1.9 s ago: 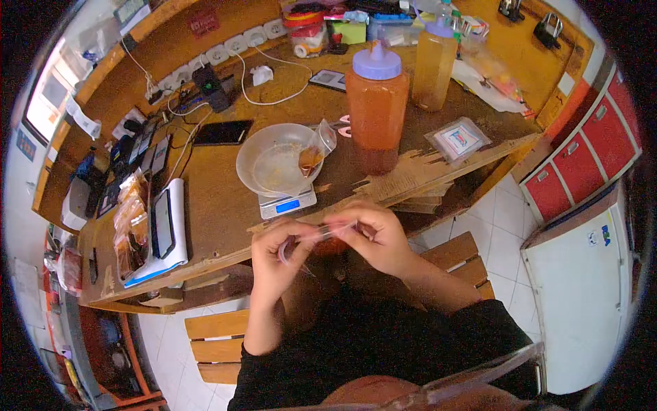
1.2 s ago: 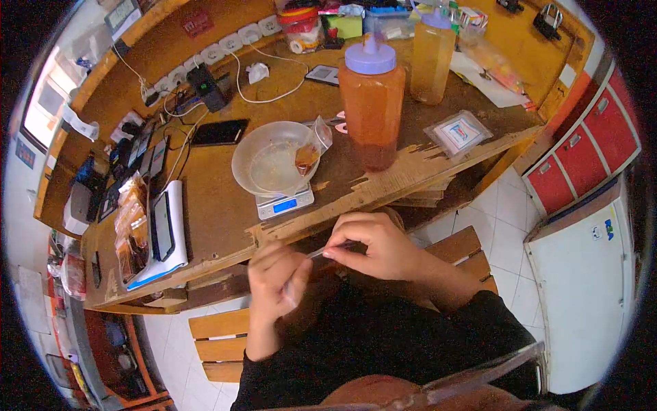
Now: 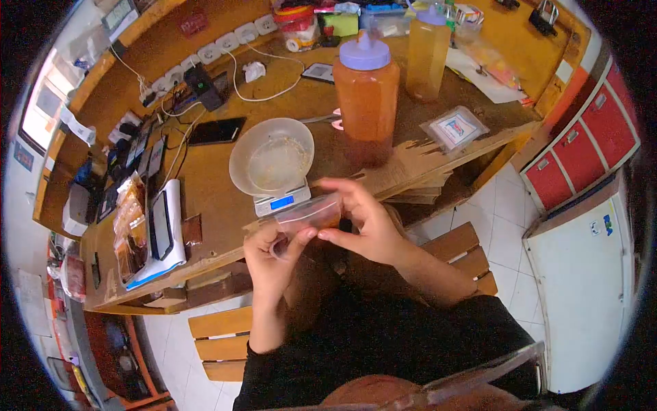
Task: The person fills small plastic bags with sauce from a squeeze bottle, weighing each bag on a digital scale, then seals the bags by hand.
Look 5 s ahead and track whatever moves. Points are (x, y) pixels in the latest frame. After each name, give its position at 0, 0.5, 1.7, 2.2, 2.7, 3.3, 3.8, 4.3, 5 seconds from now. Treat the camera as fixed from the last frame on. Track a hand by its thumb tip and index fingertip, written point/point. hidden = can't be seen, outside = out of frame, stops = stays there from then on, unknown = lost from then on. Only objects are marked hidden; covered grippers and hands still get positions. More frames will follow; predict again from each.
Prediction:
orange sauce squeeze bottle with purple cap: (366, 101) (366, 101) (366, 101) (366, 101) (366, 101) (361, 102) (367, 125) (361, 109) (366, 113)
small clear zip bag: (311, 216) (323, 237) (193, 224) stops
small clear zip bag: (277, 249) (276, 261) hidden (309, 223) (307, 227) (296, 224) (294, 240) (286, 245) (290, 220)
left hand: (310, 229)/(304, 226) (298, 240)/(299, 246) (324, 275)/(313, 219) (325, 249)/(317, 245) (308, 249)/(303, 256) (316, 239)/(290, 180) (294, 233)/(297, 180) (263, 222)/(293, 175) (273, 194)/(291, 161)
right hand: (326, 223)/(321, 200) (333, 228)/(328, 231) (315, 266)/(304, 251) (326, 249)/(328, 242) (325, 249)/(320, 236) (343, 121)/(367, 82) (372, 135)/(341, 117) (362, 132)/(333, 126) (370, 127)/(338, 100)

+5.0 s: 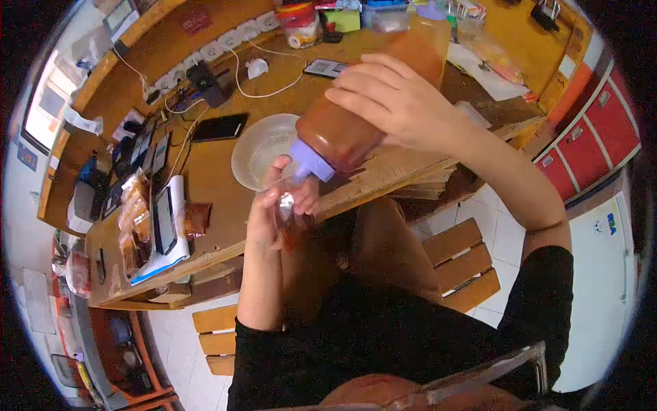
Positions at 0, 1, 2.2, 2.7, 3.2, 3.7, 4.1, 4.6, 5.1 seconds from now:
orange sauce squeeze bottle with purple cap: (364, 108) (364, 94) stops
small clear zip bag: (289, 214) (257, 181) stops
clear labelled bag wrapper: (471, 115) (454, 130) (333, 245) (268, 253) (190, 197) stops
stack of empty zip bags: hidden (454, 130) (345, 244) (357, 215) (374, 210) (308, 269) (325, 281) (324, 280) (319, 279)
left hand: (273, 188)/(292, 155) (327, 246)/(315, 242) (341, 257)/(335, 216) (275, 259)/(240, 225) (268, 259)/(299, 239) (275, 244)/(307, 225) (326, 261)/(333, 239) (327, 265)/(345, 248) (297, 251)/(339, 234)
right hand: (368, 121)/(335, 95) (437, 148)/(447, 133) (350, 251)/(348, 244) (392, 202)/(379, 202) (384, 217)/(381, 208) (329, 279)/(317, 254) (338, 257)/(337, 248) (348, 247)/(341, 242) (361, 222)/(358, 220)

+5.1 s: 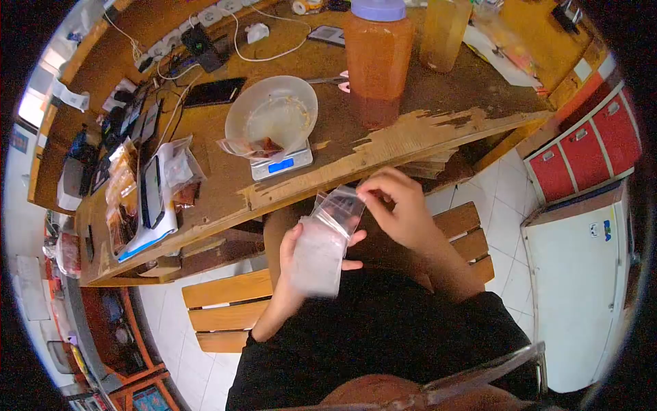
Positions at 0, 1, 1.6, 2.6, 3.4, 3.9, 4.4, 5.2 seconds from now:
orange sauce squeeze bottle with purple cap: (378, 61) (378, 61) (378, 61) (378, 61) (385, 58) (405, 28) (408, 16) (368, 52)
stack of empty zip bags: (318, 258) (323, 247) (306, 252) (338, 239) (275, 180) (271, 174) (258, 160) (284, 98)
small clear zip bag: (342, 209) (351, 303) (330, 196) (348, 208) (297, 162) (296, 161) (295, 154) (301, 109)
left hand: (295, 225)/(341, 208) (288, 216)/(332, 205) (321, 230)/(312, 226) (347, 229)/(344, 190) (312, 192)/(297, 115) (290, 182)/(296, 109) (281, 164)/(286, 92) (306, 102)/(293, 74)
right hand: (366, 197)/(364, 195) (366, 296)/(361, 286) (356, 213)/(361, 208) (358, 218)/(349, 192) (384, 80)/(380, 17) (407, 42)/(363, 15) (383, 14)/outside (352, 67)/(371, 22)

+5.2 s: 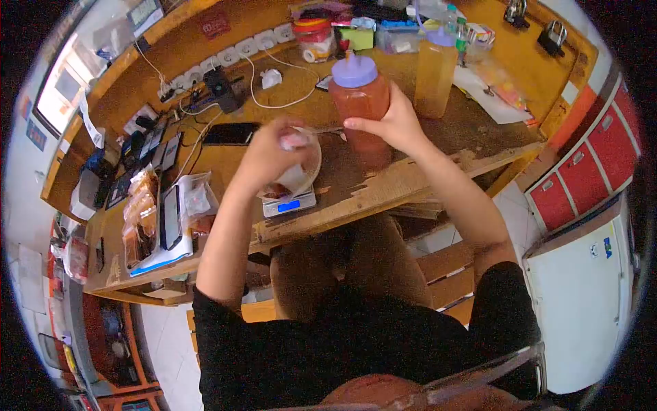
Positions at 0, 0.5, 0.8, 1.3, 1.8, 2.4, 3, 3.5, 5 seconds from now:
orange sauce squeeze bottle with purple cap: (362, 110) (368, 109) (368, 109) (368, 109) (346, 149) (358, 146) (386, 111) stops
small clear zip bag: (273, 190) (273, 190) (254, 196) (251, 178) (287, 212) (301, 211) (328, 247) (329, 247) (201, 211)
stack of empty zip bags: (293, 149) (230, 216) (251, 203) (235, 195) (263, 225) (274, 220) (319, 258) (304, 267) (184, 236)
left hand: (310, 153)/(301, 128) (254, 206)/(224, 193) (274, 199)/(235, 178) (266, 180)/(245, 159) (297, 220)/(282, 191) (312, 218)/(297, 189) (347, 247)/(317, 236) (329, 262)/(328, 255) (188, 222)/(171, 223)
right hand: (349, 124)/(365, 81) (292, 183)/(295, 173) (249, 185)/(255, 178) (347, 97)/(419, 70) (349, 161)/(340, 117) (366, 160)/(346, 119) (340, 263)/(335, 230) (333, 251)/(330, 235) (304, 165)/(307, 152)

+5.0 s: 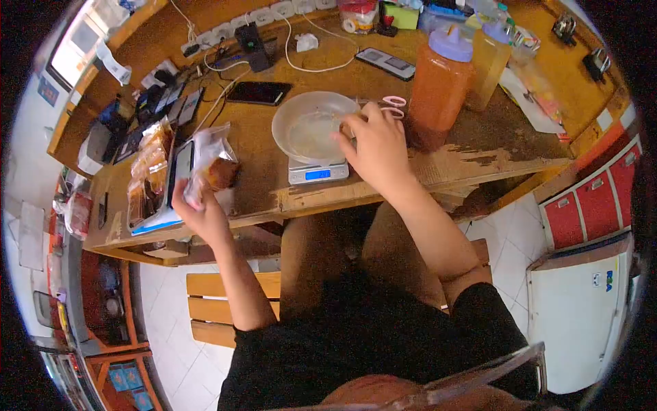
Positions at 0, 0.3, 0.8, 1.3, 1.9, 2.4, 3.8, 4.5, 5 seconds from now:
stack of empty zip bags: (195, 195) (275, 207) (312, 244) (307, 253) (323, 269) (199, 198) (331, 254) (343, 263) (357, 250)
small clear zip bag: (347, 128) (327, 132) (352, 215) (351, 234) (349, 237) (225, 185) (218, 173) stops
left hand: (202, 180)/(182, 180) (302, 192)/(276, 164) (342, 230)/(337, 228) (334, 233)/(330, 230) (335, 240)/(333, 238) (210, 186)/(210, 190) (349, 239)/(343, 229) (348, 246)/(345, 239) (361, 242)/(357, 234)
right hand: (344, 132)/(348, 119) (340, 129)/(334, 120) (356, 229)/(353, 207) (358, 232)/(348, 224) (348, 237)/(350, 232) (374, 209)/(373, 206) (354, 242)/(359, 235) (356, 250)/(363, 241) (375, 236)/(367, 208)

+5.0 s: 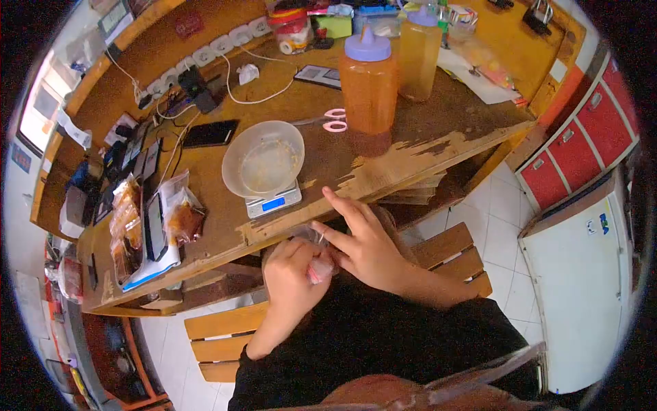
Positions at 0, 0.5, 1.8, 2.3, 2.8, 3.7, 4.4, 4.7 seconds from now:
orange sauce squeeze bottle with purple cap: (369, 95) (371, 91) (321, 93) (313, 112) (349, 97) stops
stack of empty zip bags: (320, 268) (281, 224) (224, 212) (214, 176) (202, 196) (298, 276) (306, 273) (306, 272)
small clear zip bag: (313, 238) (301, 212) (269, 230) (249, 175) (245, 184) stops
small clear zip bag: hidden hidden hidden hidden hidden (313, 209) (311, 238) (317, 250)
left hand: (323, 260)/(316, 254) (319, 232)/(286, 183) (250, 223)/(241, 152) (253, 182)/(227, 129) (214, 191)/(206, 182) (309, 255)/(291, 256) (316, 258)/(311, 249) (310, 260)/(304, 253)
right hand: (335, 251)/(319, 227) (357, 109)/(398, 82) (327, 103)/(292, 84) (326, 138)/(304, 76) (335, 111)/(360, 64) (324, 247)/(331, 238) (325, 260)/(326, 252) (331, 254)/(336, 247)

